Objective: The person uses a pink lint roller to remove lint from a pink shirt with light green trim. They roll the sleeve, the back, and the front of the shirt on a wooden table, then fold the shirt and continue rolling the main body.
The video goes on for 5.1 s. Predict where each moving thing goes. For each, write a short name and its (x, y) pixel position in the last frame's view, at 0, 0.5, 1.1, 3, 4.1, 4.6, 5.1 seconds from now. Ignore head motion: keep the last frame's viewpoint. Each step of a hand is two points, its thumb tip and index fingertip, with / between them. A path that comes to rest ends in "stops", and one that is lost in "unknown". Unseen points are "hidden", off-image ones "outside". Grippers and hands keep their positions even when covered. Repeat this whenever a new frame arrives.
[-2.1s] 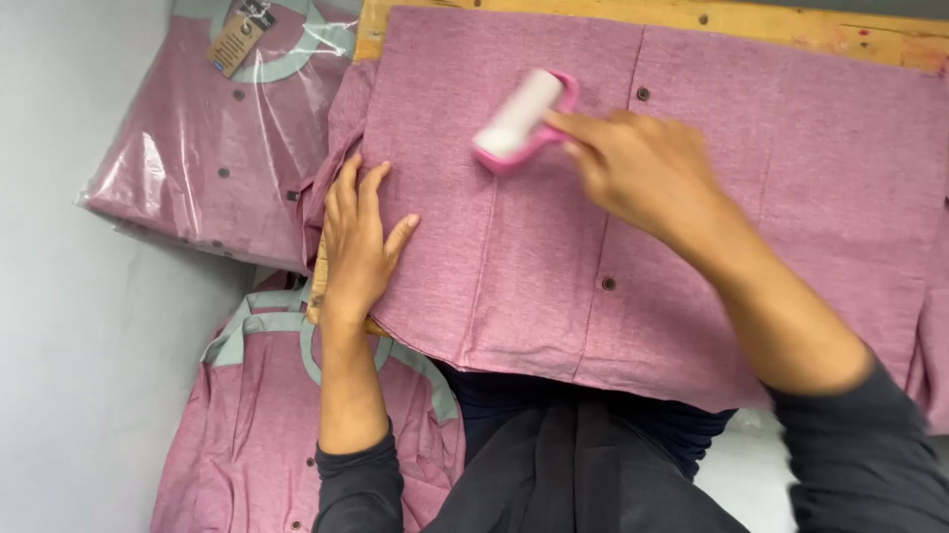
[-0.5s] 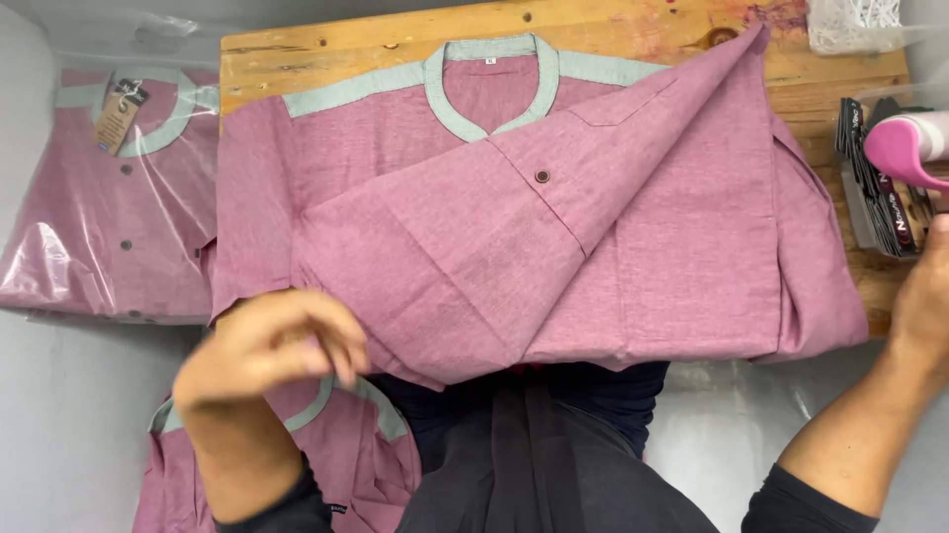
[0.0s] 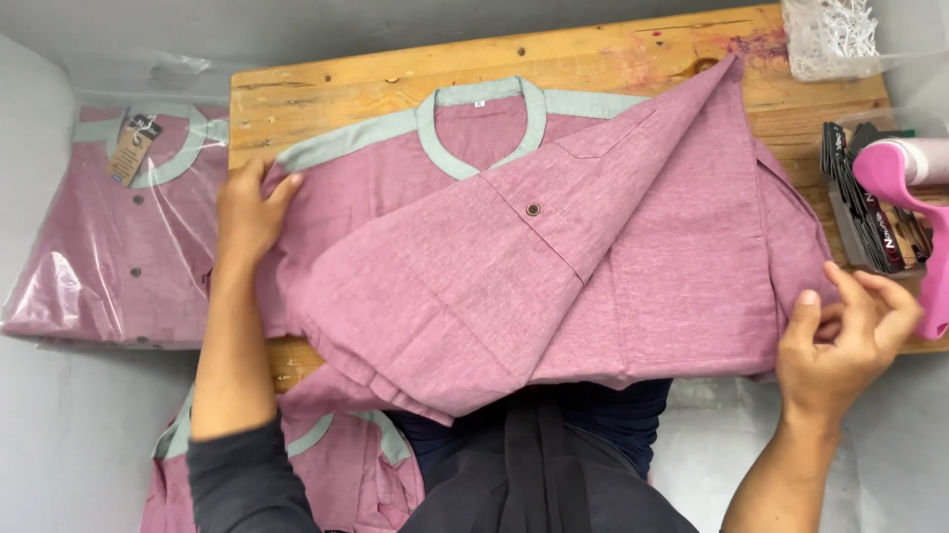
pink lint roller: (910, 198) (910, 198) (910, 198) (910, 198) (910, 198) (885, 189) (510, 157)
pink shirt with light green trim: (541, 252) (468, 353) (482, 322) (371, 264) (381, 239) (369, 243) (362, 251)
left hand: (297, 179)/(284, 177) outside/(198, 485) (558, 199)/(554, 225) unknown
right hand: (820, 290)/(832, 267) (611, 298)/(609, 291) (637, 338)/(593, 345) (852, 195)/(828, 189) (674, 157)/(690, 108) (832, 178)/(838, 158) unknown

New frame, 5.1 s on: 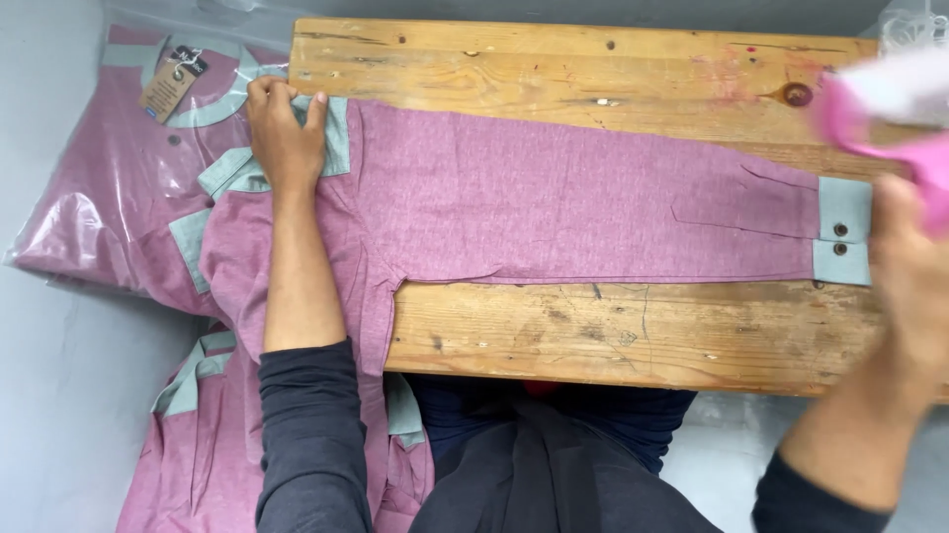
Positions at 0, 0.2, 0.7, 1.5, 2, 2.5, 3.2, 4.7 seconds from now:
pink lint roller: (655, 167) (494, 127) (694, 175) (592, 219) (518, 205) (662, 227) (444, 129) (629, 225)

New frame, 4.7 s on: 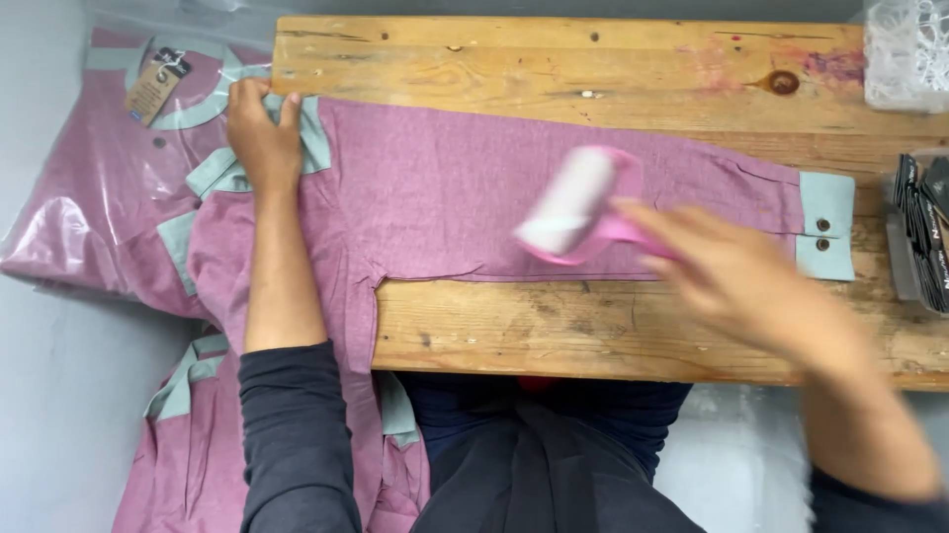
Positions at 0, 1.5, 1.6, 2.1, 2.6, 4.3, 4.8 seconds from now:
pink lint roller: (605, 219) (741, 173) (812, 207) (409, 224) (781, 253) (562, 216) (765, 232)
pink shirt with light green trim: (371, 230) (377, 221) (376, 223) (350, 238) (374, 237) stops
left hand: (293, 94)/(276, 99) (286, 96)/(270, 96) (287, 97)/(270, 98) (292, 94)/(274, 95) (291, 94)/(270, 96) (286, 93)/(268, 98) (272, 96)/(262, 112)
right hand: (659, 265)/(619, 204) (753, 195)/(735, 181) (828, 212)/(807, 196) (436, 234)/(414, 215) (824, 272)/(799, 236) (591, 248)/(562, 208) unknown

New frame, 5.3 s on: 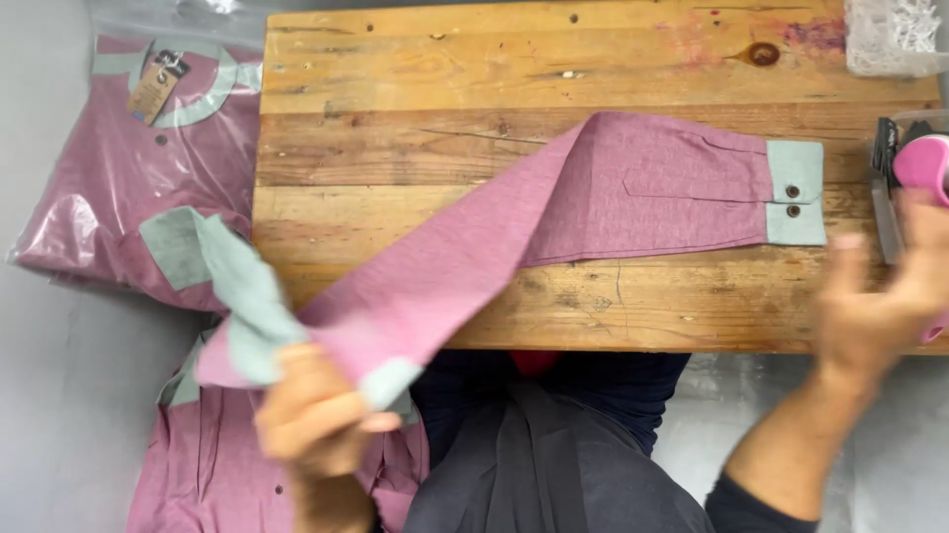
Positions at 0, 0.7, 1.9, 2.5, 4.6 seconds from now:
pink lint roller: (930, 192) (930, 192) (930, 192) (930, 192) (736, 78)
pink shirt with light green trim: (423, 289) (566, 334) (604, 386) (687, 262) (652, 255)
left hand: (389, 406)/(379, 400) (367, 293)/(344, 259) (359, 414)/(371, 408) (289, 162)/(300, 157) (262, 150)/(258, 129)
right hand: (835, 245)/(879, 218) (850, 367)/(894, 327) outside/(941, 287) (828, 84)/(849, 29) (675, 122)/(696, 88)

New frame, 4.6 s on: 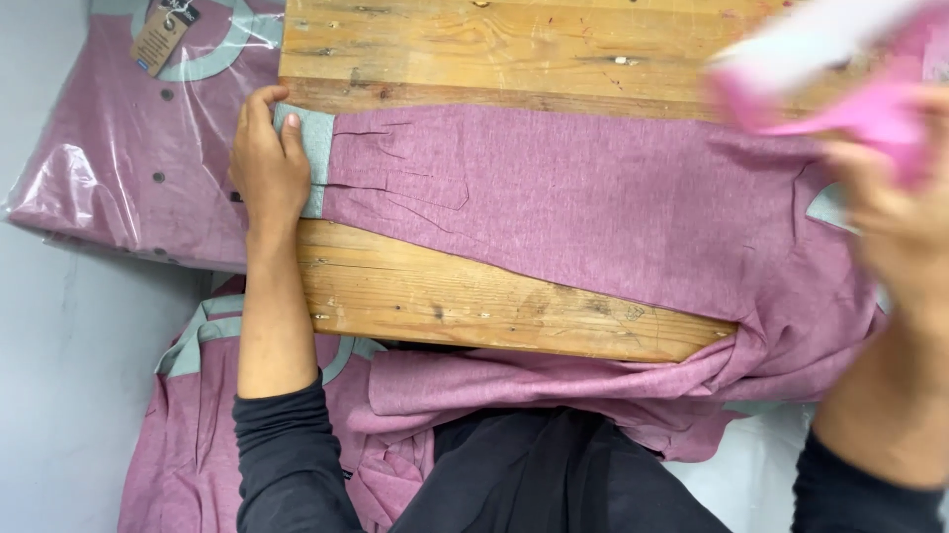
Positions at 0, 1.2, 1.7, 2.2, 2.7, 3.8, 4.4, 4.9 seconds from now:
pink lint roller: (867, 96) (487, 129) (870, 191) (640, 116) (674, 162) (572, 198) (750, 199) (517, 213)
pink shirt with light green trim: (697, 266) (727, 263) (708, 278) (702, 277) (692, 278) (686, 287) (687, 288) (701, 273)
left hand: (288, 120)/(284, 97) (284, 111)/(275, 83) (283, 107)/(269, 77) (285, 111)/(273, 84) (281, 117)/(276, 90) (272, 117)/(260, 90) (277, 109)/(274, 129) (275, 113)/(269, 131)
right hand: (762, 132)/(794, 97) (510, 137)/(511, 137) (916, 184)/(913, 168) (674, 129)/(664, 114) (714, 182)/(694, 120) (609, 214)/(585, 191) (804, 231)/(762, 184) (560, 229)/(529, 203)

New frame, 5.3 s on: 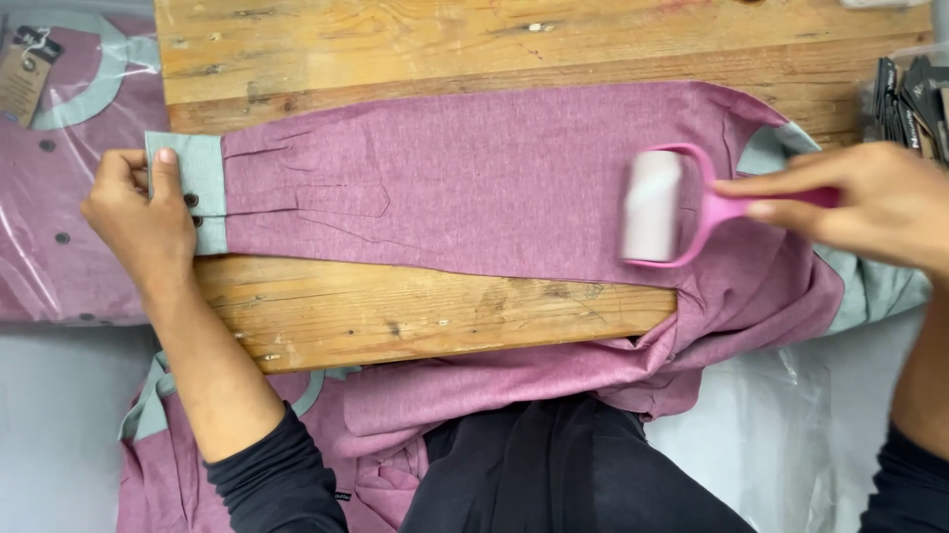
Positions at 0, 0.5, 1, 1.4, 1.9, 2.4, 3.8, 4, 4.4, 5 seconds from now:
pink lint roller: (700, 206) (355, 177) (790, 144) (557, 117) (615, 136) (375, 139) (611, 201) (390, 154) (705, 144) (506, 106)
pink shirt with light green trim: (638, 269) (666, 234) (640, 256) (638, 246) (634, 249) (657, 226) (651, 264) (676, 234) (644, 259) (640, 253)
right hand: (746, 215)/(712, 181) (390, 174)/(361, 166) (842, 140)/(807, 110) (603, 122)/(574, 95) (666, 147)/(620, 118) (403, 139)/(377, 125) (649, 223)/(609, 180) (419, 170)/(396, 135) (748, 154)/(720, 120) (537, 106)/(518, 84)

